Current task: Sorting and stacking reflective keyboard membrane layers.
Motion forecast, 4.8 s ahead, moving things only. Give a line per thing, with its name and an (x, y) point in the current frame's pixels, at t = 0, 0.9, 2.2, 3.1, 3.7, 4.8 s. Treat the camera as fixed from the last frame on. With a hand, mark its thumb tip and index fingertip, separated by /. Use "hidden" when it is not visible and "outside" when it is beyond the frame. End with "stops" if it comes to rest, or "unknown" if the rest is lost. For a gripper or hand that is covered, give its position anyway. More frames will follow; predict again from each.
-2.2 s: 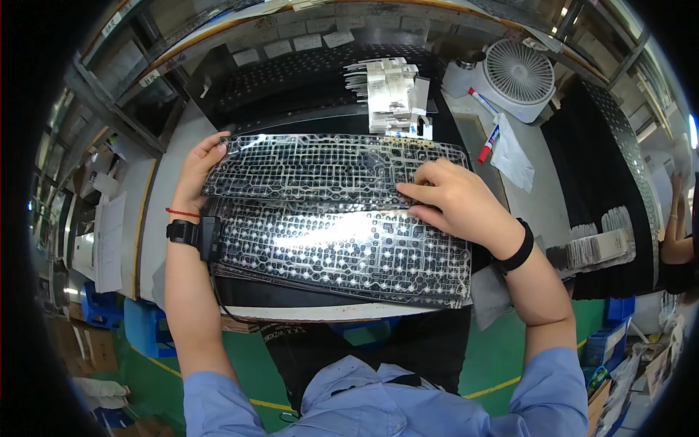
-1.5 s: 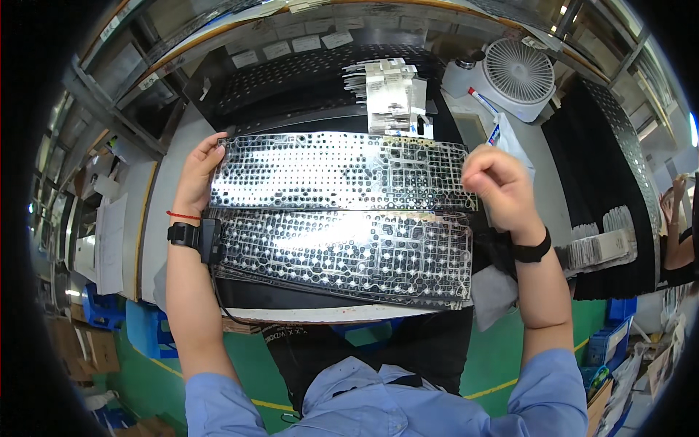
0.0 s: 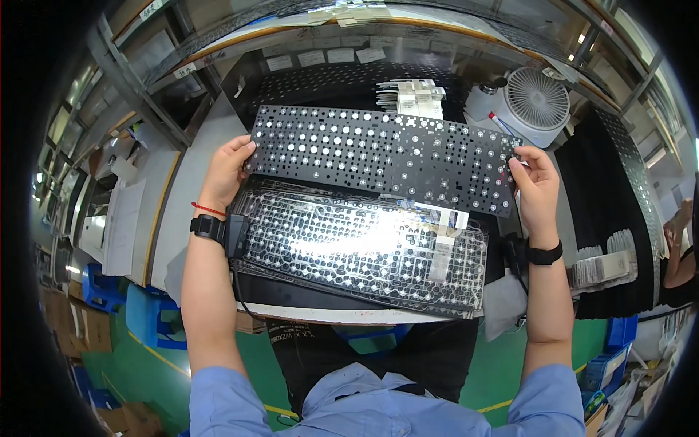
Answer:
reflective keyboard membrane sheet: (384, 156) (352, 78) stops
reflective keyboard membrane sheet: (360, 247) (360, 247) (384, 202) (402, 210) (393, 203) (382, 173)
left hand: (252, 142)/(258, 137) (231, 130)/(238, 120) (257, 153)/(262, 139) (359, 166)/(358, 170) (341, 216)/(341, 225) (261, 140)/(267, 148)
right hand: (513, 161)/(514, 148) (488, 183)/(489, 161) (488, 175)/(482, 171) (479, 177)/(473, 173) (483, 175)/(480, 173) (499, 160)/(493, 156)

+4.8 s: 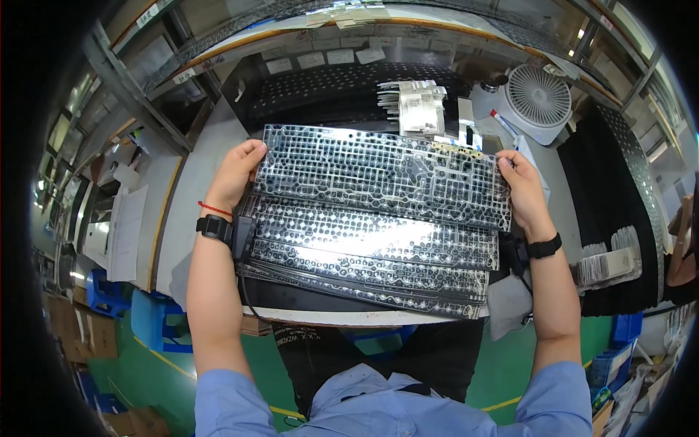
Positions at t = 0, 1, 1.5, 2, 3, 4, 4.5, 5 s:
reflective keyboard membrane sheet: (384, 174) (384, 131) (386, 152) (354, 79) stops
reflective keyboard membrane sheet: (371, 233) (371, 233) (371, 233) (371, 233) (392, 209) (392, 227) (394, 223) (386, 232)
left hand: (263, 144)/(269, 151) (233, 138)/(245, 140) (257, 141)/(263, 139) (232, 130)/(239, 124) (274, 167)/(279, 156) (401, 259)/(415, 211) (392, 388)/(408, 378) (403, 414)/(417, 396)
right hand: (502, 158)/(496, 154) (518, 152)/(508, 156) (508, 159)/(511, 141) (504, 161)/(501, 149) (493, 171)/(486, 172) (468, 204)/(468, 198) stops

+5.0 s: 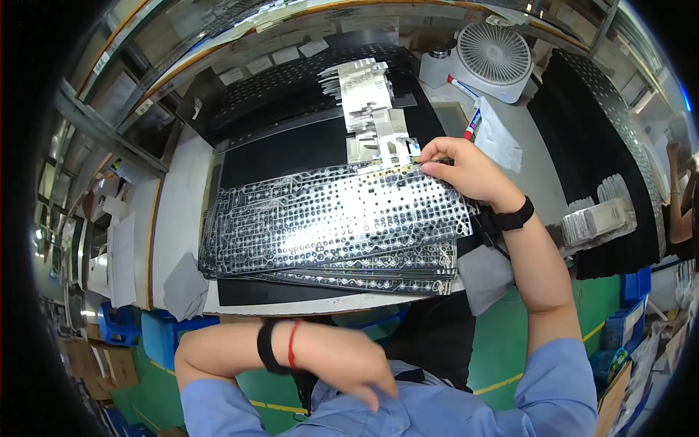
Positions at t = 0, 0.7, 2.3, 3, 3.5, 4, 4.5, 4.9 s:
reflective keyboard membrane sheet: (341, 215) (344, 169) (337, 133) (297, 73) stops
reflective keyboard membrane sheet: hidden hidden (344, 200) (347, 197) (348, 182) (338, 179) (340, 198) (328, 205)
left hand: (378, 399)/(394, 380) (214, 151)/(233, 151) (211, 153)/(220, 155) (202, 153)/(212, 143) (216, 156)/(228, 149) (222, 163)/(228, 148) (221, 161)/(227, 157) (215, 156)/(223, 160)
right hand: (425, 170)/(424, 165) (446, 139)/(443, 136) (460, 120)/(451, 123) (448, 148)/(444, 125) (462, 119)/(454, 127) (467, 123)/(461, 104) (471, 132)/(450, 114) (490, 109)/(443, 111)

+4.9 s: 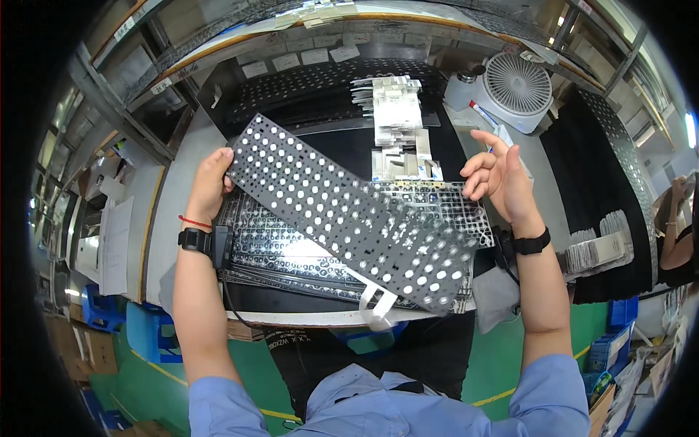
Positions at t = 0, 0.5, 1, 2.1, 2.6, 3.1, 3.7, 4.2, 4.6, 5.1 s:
reflective keyboard membrane sheet: (344, 215) (328, 87) (326, 76) (326, 76) (326, 76) (326, 76) hidden hidden hidden hidden
reflective keyboard membrane sheet: (365, 240) (365, 240) (361, 217) (366, 192) (365, 200) (360, 152) (326, 76) stops
reflective keyboard membrane sheet: hidden hidden hidden hidden hidden (368, 219) (368, 219) (365, 207) (367, 201) (361, 194)
left hand: (229, 151)/(237, 156) (200, 145)/(211, 142) (219, 146)/(231, 140) (235, 155)/(245, 144) (247, 173)/(253, 165) (228, 150)/(238, 151) (206, 142)/(216, 131) (229, 149)/(238, 140) (243, 174)/(252, 160) (241, 164)/(246, 150)
right hand: (519, 142)/(472, 137) (505, 137)/(482, 134) (459, 181)/(455, 175) (481, 152)/(474, 156) (493, 143)/(480, 139) (490, 154)/(473, 143) (473, 157)/(469, 154) (467, 170)/(467, 172) (471, 162)/(470, 163) (517, 141)/(483, 147)

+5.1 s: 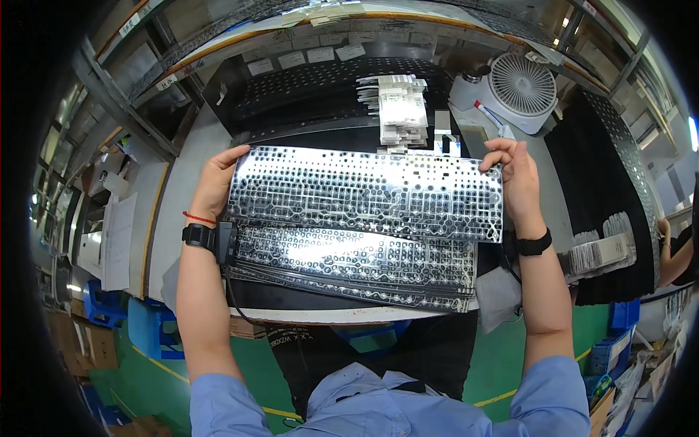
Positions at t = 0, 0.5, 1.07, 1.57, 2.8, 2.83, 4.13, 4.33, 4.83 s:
reflective keyboard membrane sheet: (366, 192) (370, 179) (358, 183) (353, 184) (333, 76) stops
reflective keyboard membrane sheet: hidden (355, 240) (355, 240) (355, 240) (354, 235) (355, 231) (368, 185) (369, 169) (361, 158)
left hand: (246, 161)/(251, 147) (236, 152)/(244, 146) (239, 157)/(242, 143) (229, 149)/(238, 143) (225, 144)/(237, 138) (225, 144)/(238, 139) (240, 149)/(249, 152) (249, 155)/(257, 156) (236, 147)/(244, 149)
right hand: (522, 141)/(488, 146) (518, 160)/(496, 145) (481, 167)/(479, 151) (484, 167)/(482, 156) (453, 223)/(456, 204) (454, 218)/(456, 202) (481, 156)/(478, 154) (484, 152)/(480, 149) (487, 149)/(479, 158)

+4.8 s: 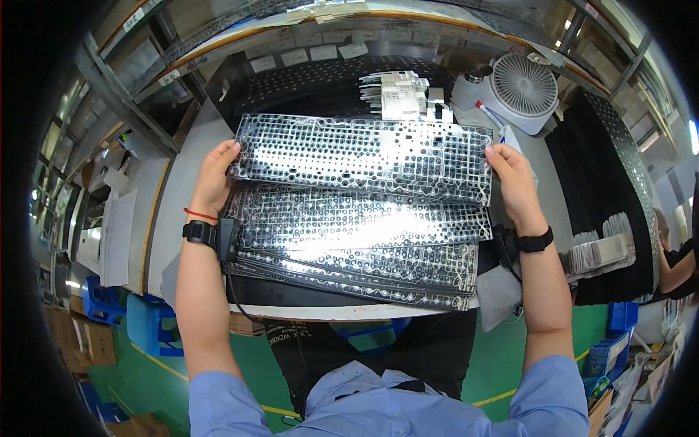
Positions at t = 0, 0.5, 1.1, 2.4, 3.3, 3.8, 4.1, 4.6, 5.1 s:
reflective keyboard membrane sheet: (363, 156) (368, 127) (368, 141) (335, 75) (335, 75) (335, 75) hidden hidden hidden
reflective keyboard membrane sheet: (363, 216) (363, 216) (363, 216) (374, 184) (369, 138) (371, 138) (363, 123) (336, 76) (336, 76)
left hand: (237, 144)/(245, 146) (219, 146)/(229, 148) (238, 145)/(245, 141) (245, 151)/(260, 154) (220, 143)/(232, 154) (236, 144)/(243, 136) (227, 141)/(234, 136) (218, 139)/(228, 129) (224, 140)/(236, 132)
right hand: (488, 149)/(480, 157) (515, 141)/(501, 147) (496, 148)/(504, 120) (495, 148)/(489, 148) (508, 142)/(496, 151) (498, 154)/(500, 140) (510, 152)/(505, 138) (454, 215)/(467, 208) (459, 245)/(468, 218)

